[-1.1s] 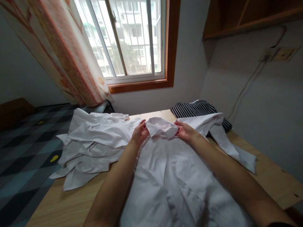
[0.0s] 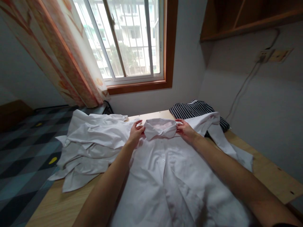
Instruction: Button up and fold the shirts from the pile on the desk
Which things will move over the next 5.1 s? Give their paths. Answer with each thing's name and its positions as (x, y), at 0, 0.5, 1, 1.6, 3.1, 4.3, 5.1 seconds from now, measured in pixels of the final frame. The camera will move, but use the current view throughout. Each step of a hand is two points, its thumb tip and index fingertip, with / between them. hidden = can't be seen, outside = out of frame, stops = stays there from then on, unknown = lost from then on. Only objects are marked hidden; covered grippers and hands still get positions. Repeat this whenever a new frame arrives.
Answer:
white button-up shirt: (171, 177) (170, 174) (168, 167) (170, 162) (168, 159) (168, 162) (169, 159)
left hand: (145, 127)/(142, 120) (148, 135)/(152, 132) (147, 121)/(145, 123) (150, 116)/(147, 110) (137, 120)/(135, 116) (153, 128)/(151, 126) (151, 121)/(151, 118)
right hand: (176, 128)/(176, 121) (175, 130)/(166, 128) (171, 123)/(173, 122) (167, 114)/(167, 107) (180, 113)/(180, 112) (168, 110)/(170, 112) (167, 118)/(165, 116)

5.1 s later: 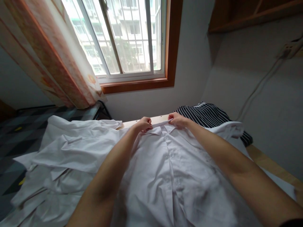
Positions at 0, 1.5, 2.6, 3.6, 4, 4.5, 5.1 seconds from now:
left hand: (151, 128)/(151, 125) (160, 135)/(159, 127) (164, 138)/(163, 140) (166, 138)/(166, 136) (166, 139)/(166, 137) stops
right hand: (170, 125)/(169, 122) (167, 129)/(168, 123) (168, 136)/(168, 136) (168, 135)/(166, 136) (168, 137)/(165, 137) (167, 140)/(166, 139) (167, 139)/(166, 139)

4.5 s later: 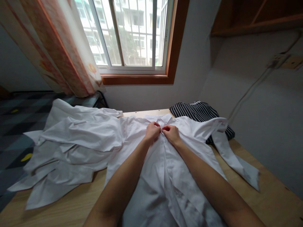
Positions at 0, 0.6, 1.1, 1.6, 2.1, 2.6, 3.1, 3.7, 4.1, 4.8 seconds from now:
left hand: (159, 130)/(160, 127) (160, 130)/(160, 127) (160, 130)/(160, 128) (158, 128)/(160, 127) (157, 128)/(157, 124) (155, 123)/(152, 121) (164, 147)/(157, 135) (159, 140)/(161, 140) stops
right hand: (162, 130)/(161, 130) (163, 130)/(162, 129) (163, 128)/(163, 129) (163, 128)/(163, 129) (163, 131)/(163, 125) (177, 151)/(176, 140) (173, 157)/(174, 143) (162, 139)/(164, 138) (163, 140)/(163, 140) (167, 139)/(167, 141)

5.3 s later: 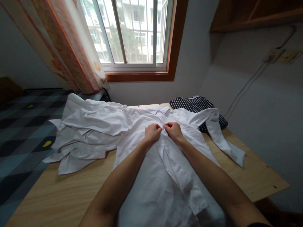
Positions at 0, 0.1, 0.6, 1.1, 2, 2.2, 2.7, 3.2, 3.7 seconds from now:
left hand: (160, 128)/(161, 131) (160, 128)/(161, 131) (160, 129)/(161, 132) (161, 129)/(161, 131) (162, 127)/(161, 131) (160, 128)/(161, 130) (160, 127)/(162, 130) (160, 128)/(161, 130) (158, 128)/(159, 125)

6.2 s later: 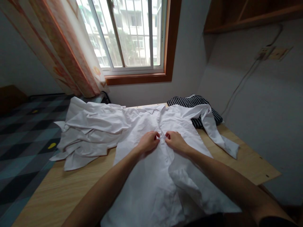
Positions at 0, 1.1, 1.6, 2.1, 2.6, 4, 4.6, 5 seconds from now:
left hand: (158, 140)/(160, 138) (161, 141)/(160, 145) (161, 140)/(160, 145) (161, 140)/(161, 143) (160, 140)/(162, 143) (161, 137)/(161, 144) (161, 139)/(161, 143) (159, 136)/(158, 138)

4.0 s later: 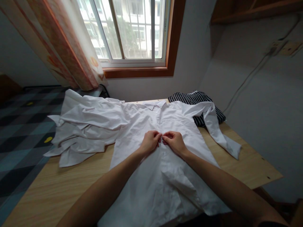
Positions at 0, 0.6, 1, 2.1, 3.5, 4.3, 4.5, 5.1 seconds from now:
white button-up shirt: (163, 147) (163, 147) (162, 147) (159, 137) (163, 141) (165, 138) stops
left hand: (161, 135)/(161, 142) (160, 136)/(161, 141) (159, 133)/(157, 135) (152, 125)/(148, 117) (156, 181)/(155, 187) (161, 146)/(163, 144) (163, 145)/(164, 145) (162, 145)/(162, 147)
right hand: (162, 136)/(162, 137) (163, 136)/(163, 137) (166, 132)/(166, 133) (168, 119)/(168, 114) (179, 165)/(181, 168) (169, 144)/(167, 144) (170, 146)/(167, 143) (170, 143)/(167, 140)

